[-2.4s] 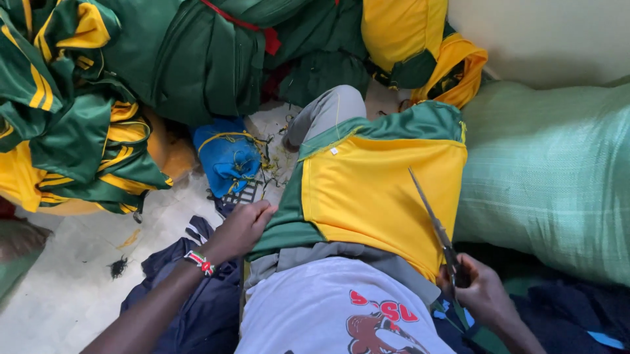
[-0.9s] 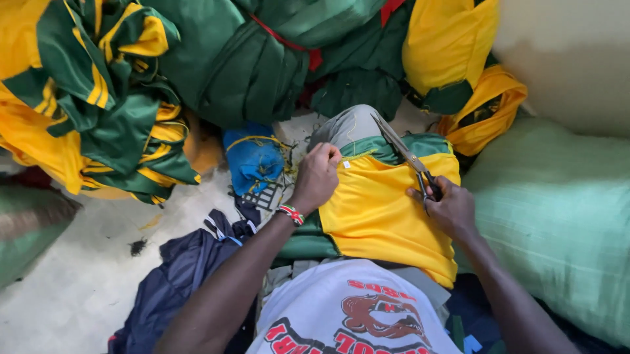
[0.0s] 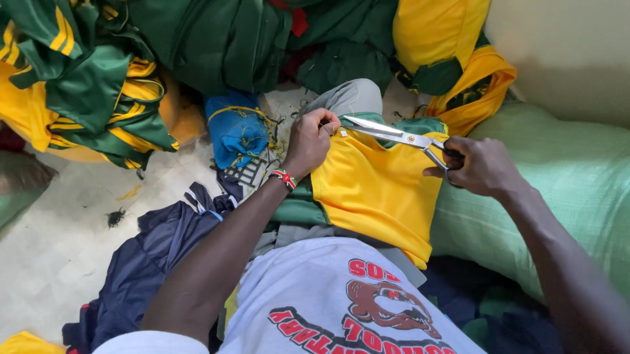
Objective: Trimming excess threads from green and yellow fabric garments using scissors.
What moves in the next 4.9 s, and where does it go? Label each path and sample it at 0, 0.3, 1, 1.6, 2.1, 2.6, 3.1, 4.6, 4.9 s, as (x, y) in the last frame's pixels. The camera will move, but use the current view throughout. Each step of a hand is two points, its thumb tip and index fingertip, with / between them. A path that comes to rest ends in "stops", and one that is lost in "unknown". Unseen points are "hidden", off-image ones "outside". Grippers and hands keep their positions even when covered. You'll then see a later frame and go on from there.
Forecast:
large metal scissors: (411, 140) (408, 134) (404, 128) (401, 126) (404, 120) (411, 123) (412, 122) (427, 122) (430, 145)
left hand: (332, 126)/(336, 129) (331, 126)/(334, 127) (332, 125)/(336, 128) (333, 122)/(336, 127) (315, 113)/(319, 112) (283, 108)/(284, 105) (334, 125)/(335, 125) (279, 119)/(276, 92) (350, 118)/(366, 113)
right hand: (429, 175)/(457, 164) (428, 173)/(455, 157) (432, 163)/(452, 146) (430, 157)/(445, 141) (429, 157)/(455, 138) (431, 160)/(463, 144) (434, 160)/(463, 145) (439, 160)/(463, 146) (443, 180)/(469, 178)

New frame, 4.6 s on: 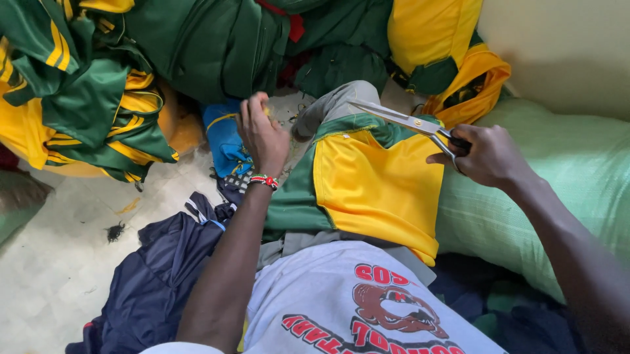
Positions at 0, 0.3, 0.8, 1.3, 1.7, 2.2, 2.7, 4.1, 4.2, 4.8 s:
large metal scissors: (419, 125) (424, 147) (415, 150) (408, 151) (404, 153) (408, 106) (377, 80) (406, 165) (413, 173) (421, 183)
left hand: (272, 127)/(269, 101) (343, 124)/(359, 118) (341, 120)/(347, 121) (351, 111)/(349, 123) (348, 115)/(350, 126) (261, 127)/(248, 111) (325, 132)/(328, 122) (333, 150)/(342, 148) (338, 150)/(343, 151) (334, 152)/(348, 146)
right hand: (433, 162)/(456, 148) (438, 181)/(464, 179) (426, 183)/(454, 174) (435, 185)/(439, 174) (417, 190)/(440, 179) (401, 150)/(422, 148) (376, 132)/(395, 121) (413, 203)/(431, 196) (418, 210)/(438, 209) (434, 221)/(456, 212)

